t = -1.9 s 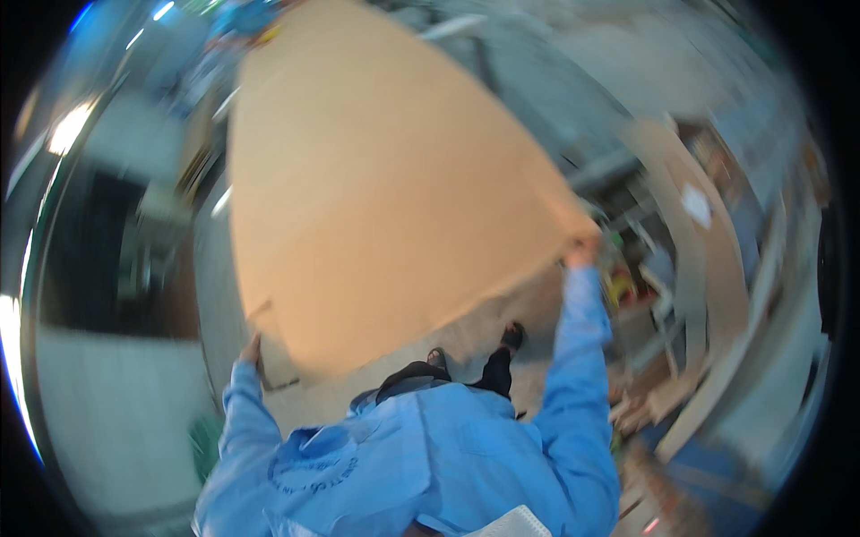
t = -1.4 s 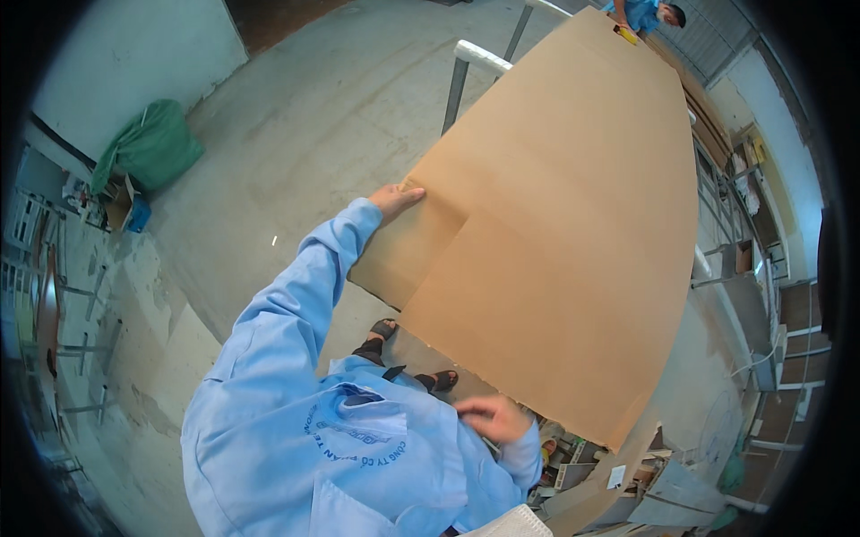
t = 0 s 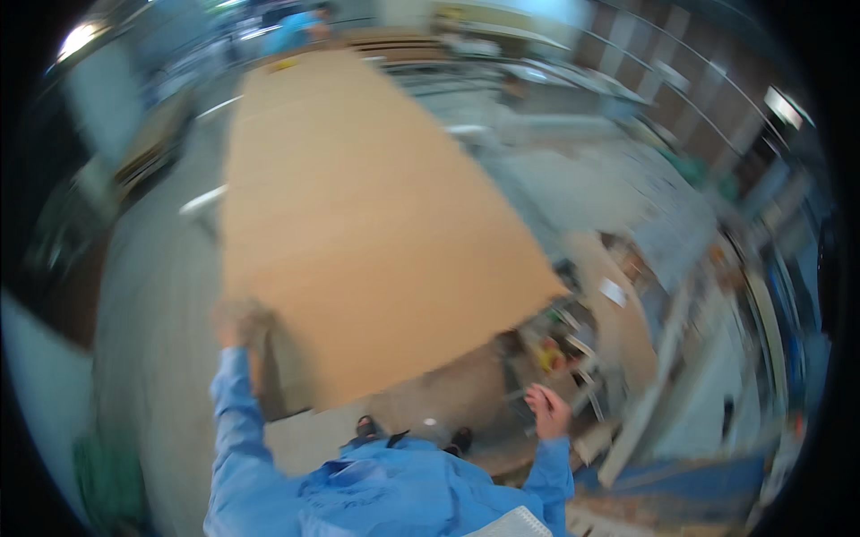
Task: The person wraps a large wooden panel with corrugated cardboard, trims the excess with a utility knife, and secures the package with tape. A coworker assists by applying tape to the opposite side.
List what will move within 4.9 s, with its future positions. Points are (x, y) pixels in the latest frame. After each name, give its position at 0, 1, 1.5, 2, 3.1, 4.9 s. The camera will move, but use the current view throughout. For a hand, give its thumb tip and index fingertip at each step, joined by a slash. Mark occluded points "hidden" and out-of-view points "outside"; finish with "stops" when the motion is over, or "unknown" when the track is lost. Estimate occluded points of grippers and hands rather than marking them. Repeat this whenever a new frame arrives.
left hand: (238, 310)/(221, 302) (353, 263)/(328, 242) (345, 277)/(318, 255) unknown
right hand: (538, 393)/(534, 385) (684, 456)/(683, 449) (670, 413)/(667, 407) (662, 414)/(658, 409) (522, 293)/(522, 275) (550, 362)/(544, 362)

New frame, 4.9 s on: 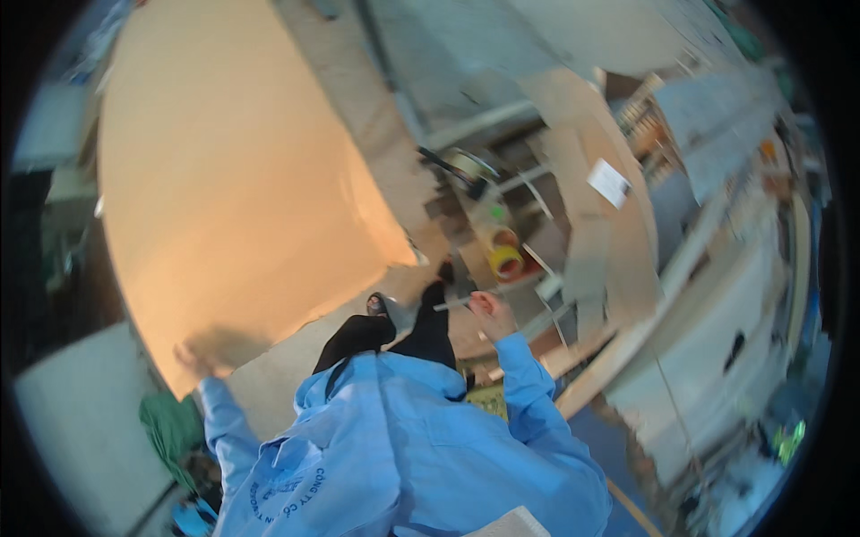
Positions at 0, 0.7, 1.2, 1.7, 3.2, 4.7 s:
green utility knife: hidden hidden hidden hidden (158, 271) (153, 296)
left hand: (181, 340)/(178, 341) (304, 351)/(302, 341) (331, 381)/(327, 382) (350, 387)/(352, 396) (182, 283)/(188, 277) (181, 284)/(188, 281)
right hand: (469, 299)/(468, 292) (445, 355)/(445, 359) (484, 314)/(482, 317) (453, 307)/(460, 305) (159, 283)/(162, 266) (154, 299)/(149, 285)

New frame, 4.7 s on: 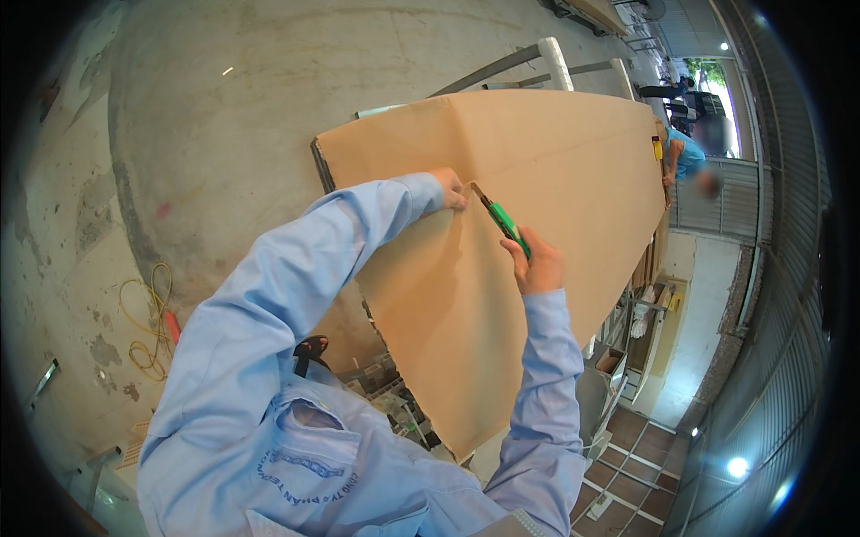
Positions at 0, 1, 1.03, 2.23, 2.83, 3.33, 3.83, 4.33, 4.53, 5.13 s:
green utility knife: (504, 222) (511, 279) (512, 281) (519, 351) (524, 381) (527, 395) (523, 413) (524, 420) (526, 421) (526, 412)
left hand: (464, 205)/(456, 205) (459, 203)/(452, 203) (458, 202)/(451, 203) (438, 170)/(434, 171) (430, 159)/(423, 160) (422, 149)/(416, 155) (413, 138)/(408, 142) (489, 333)/(509, 328) (477, 387)/(488, 376) (494, 397)/(494, 378)
right hand: (507, 238)/(518, 234) (517, 297)/(529, 297) (518, 300)/(530, 300) (527, 368)/(532, 363) (527, 394)/(533, 384) (527, 405)/(532, 395) (526, 427)/(533, 417) (525, 433)/(531, 424) (527, 432)/(533, 423) (529, 425)/(535, 418)

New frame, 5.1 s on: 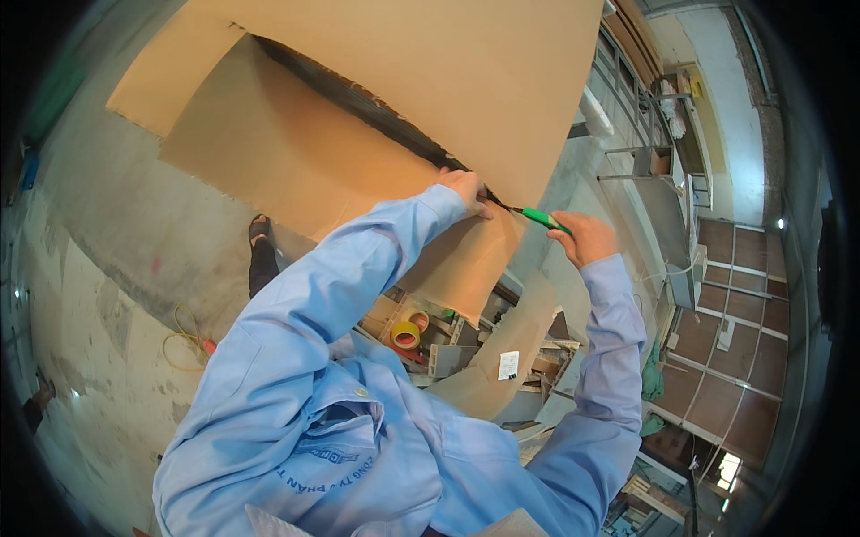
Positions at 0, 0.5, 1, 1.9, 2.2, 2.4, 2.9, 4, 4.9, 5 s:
green utility knife: (542, 217) (540, 227) (531, 238) (516, 293) (503, 320) (462, 351) (544, 326) (120, 70) (135, 46) (131, 59)
wide rectangular cardboard offcut: (336, 168) (332, 180) (330, 178) (331, 174) (336, 174) (339, 178) (261, 258) (235, 195) stops
left hand: (489, 219)/(480, 197) (478, 217)/(466, 201) (480, 214)/(476, 206) (483, 206)/(480, 197) (484, 206)/(479, 198) (488, 214)/(487, 207) (379, 281)/(376, 265) (163, 90)/(176, 92) (150, 95)/(160, 111) (152, 100)/(160, 118)
right hand: (555, 234)/(560, 221) (554, 244)/(560, 237) (537, 255)/(539, 259) (514, 304)/(514, 307) (499, 337)/(497, 340) (475, 368)/(476, 367) (534, 342)/(530, 335) (133, 46)/(120, 54) (135, 29)/(135, 37) (136, 28)/(135, 41)

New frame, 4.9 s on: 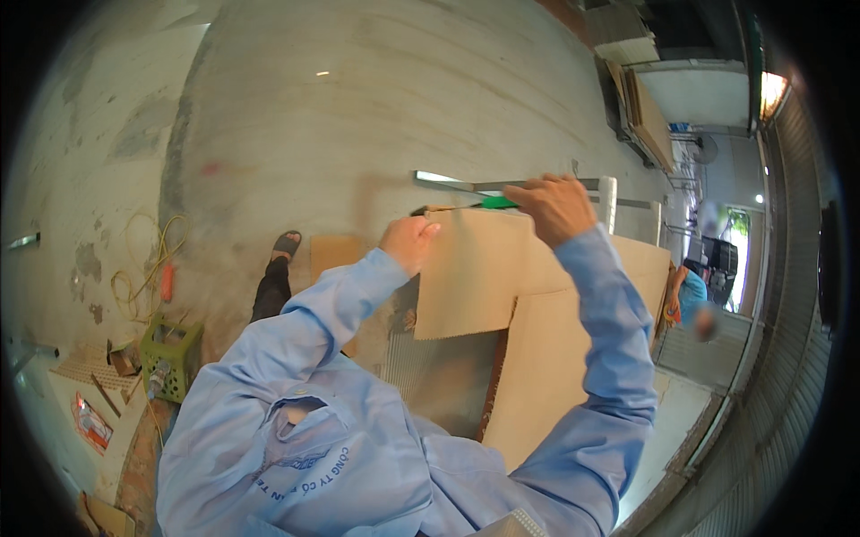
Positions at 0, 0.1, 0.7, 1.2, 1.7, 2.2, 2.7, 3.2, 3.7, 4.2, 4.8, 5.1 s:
green utility knife: (499, 203) (484, 203) (489, 207) (538, 213) (542, 225) (547, 235) (544, 252) (545, 298) (530, 323) (516, 355) (494, 320) (469, 263)
small square cardboard offcut: (470, 273) (470, 273) (470, 273) (470, 273) (470, 273) (470, 273) (470, 273) (470, 273) (455, 272) (436, 271) hidden hidden
left hand: (437, 225)/(421, 238) (431, 225)/(413, 240) (427, 227)/(424, 237) (438, 244)/(430, 250) (432, 241)/(426, 245) (431, 239)/(429, 240) (426, 240)/(422, 240) (429, 236)/(427, 235) (416, 232)/(408, 226) (413, 228)/(410, 221) (313, 229)/(311, 192) (440, 206)/(436, 190)
right hand: (519, 196)/(508, 196) (520, 202)/(504, 200) (525, 213)/(518, 215) (553, 214)/(543, 212) (563, 231)/(555, 227) (569, 249)/(562, 241) (555, 266)/(556, 263) (551, 312)/(553, 310) (534, 335)/(535, 331) (518, 358)/(521, 355) (486, 338)/(500, 316) (464, 277)/(480, 254)

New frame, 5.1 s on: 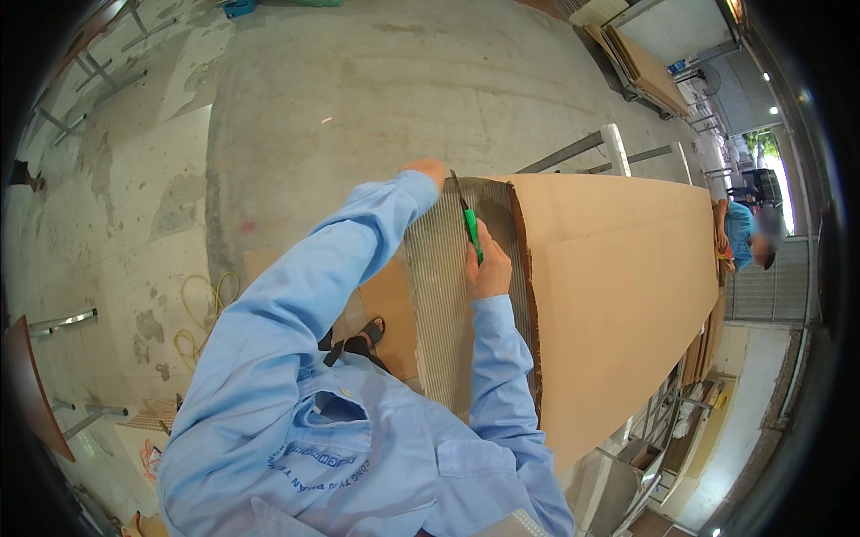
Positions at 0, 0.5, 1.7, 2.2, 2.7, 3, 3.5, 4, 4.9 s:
green utility knife: (472, 230) (458, 217) (481, 373) (478, 368) (490, 408) (488, 417) (501, 453) (508, 486) (496, 445)
long narrow corrugated cardboard strip: hidden hidden (432, 296) (439, 307) (442, 329) (443, 330) (446, 341) (358, 321) (407, 299)
left hand: (437, 191)/(431, 179) (429, 189)/(429, 185) (418, 180)/(418, 171) (445, 343)/(442, 336) (439, 331)/(432, 327) (439, 329)/(433, 322) (438, 326)/(431, 321) (338, 286)/(325, 275) (472, 429)/(467, 424)
right hand: (471, 245)/(479, 218) (468, 244)/(471, 220) (485, 384)/(489, 366) (489, 390)/(491, 371) (493, 418)/(494, 401) (491, 431)/(495, 414) (501, 462)/(503, 445) (508, 504)/(512, 489) (499, 455)/(504, 446)

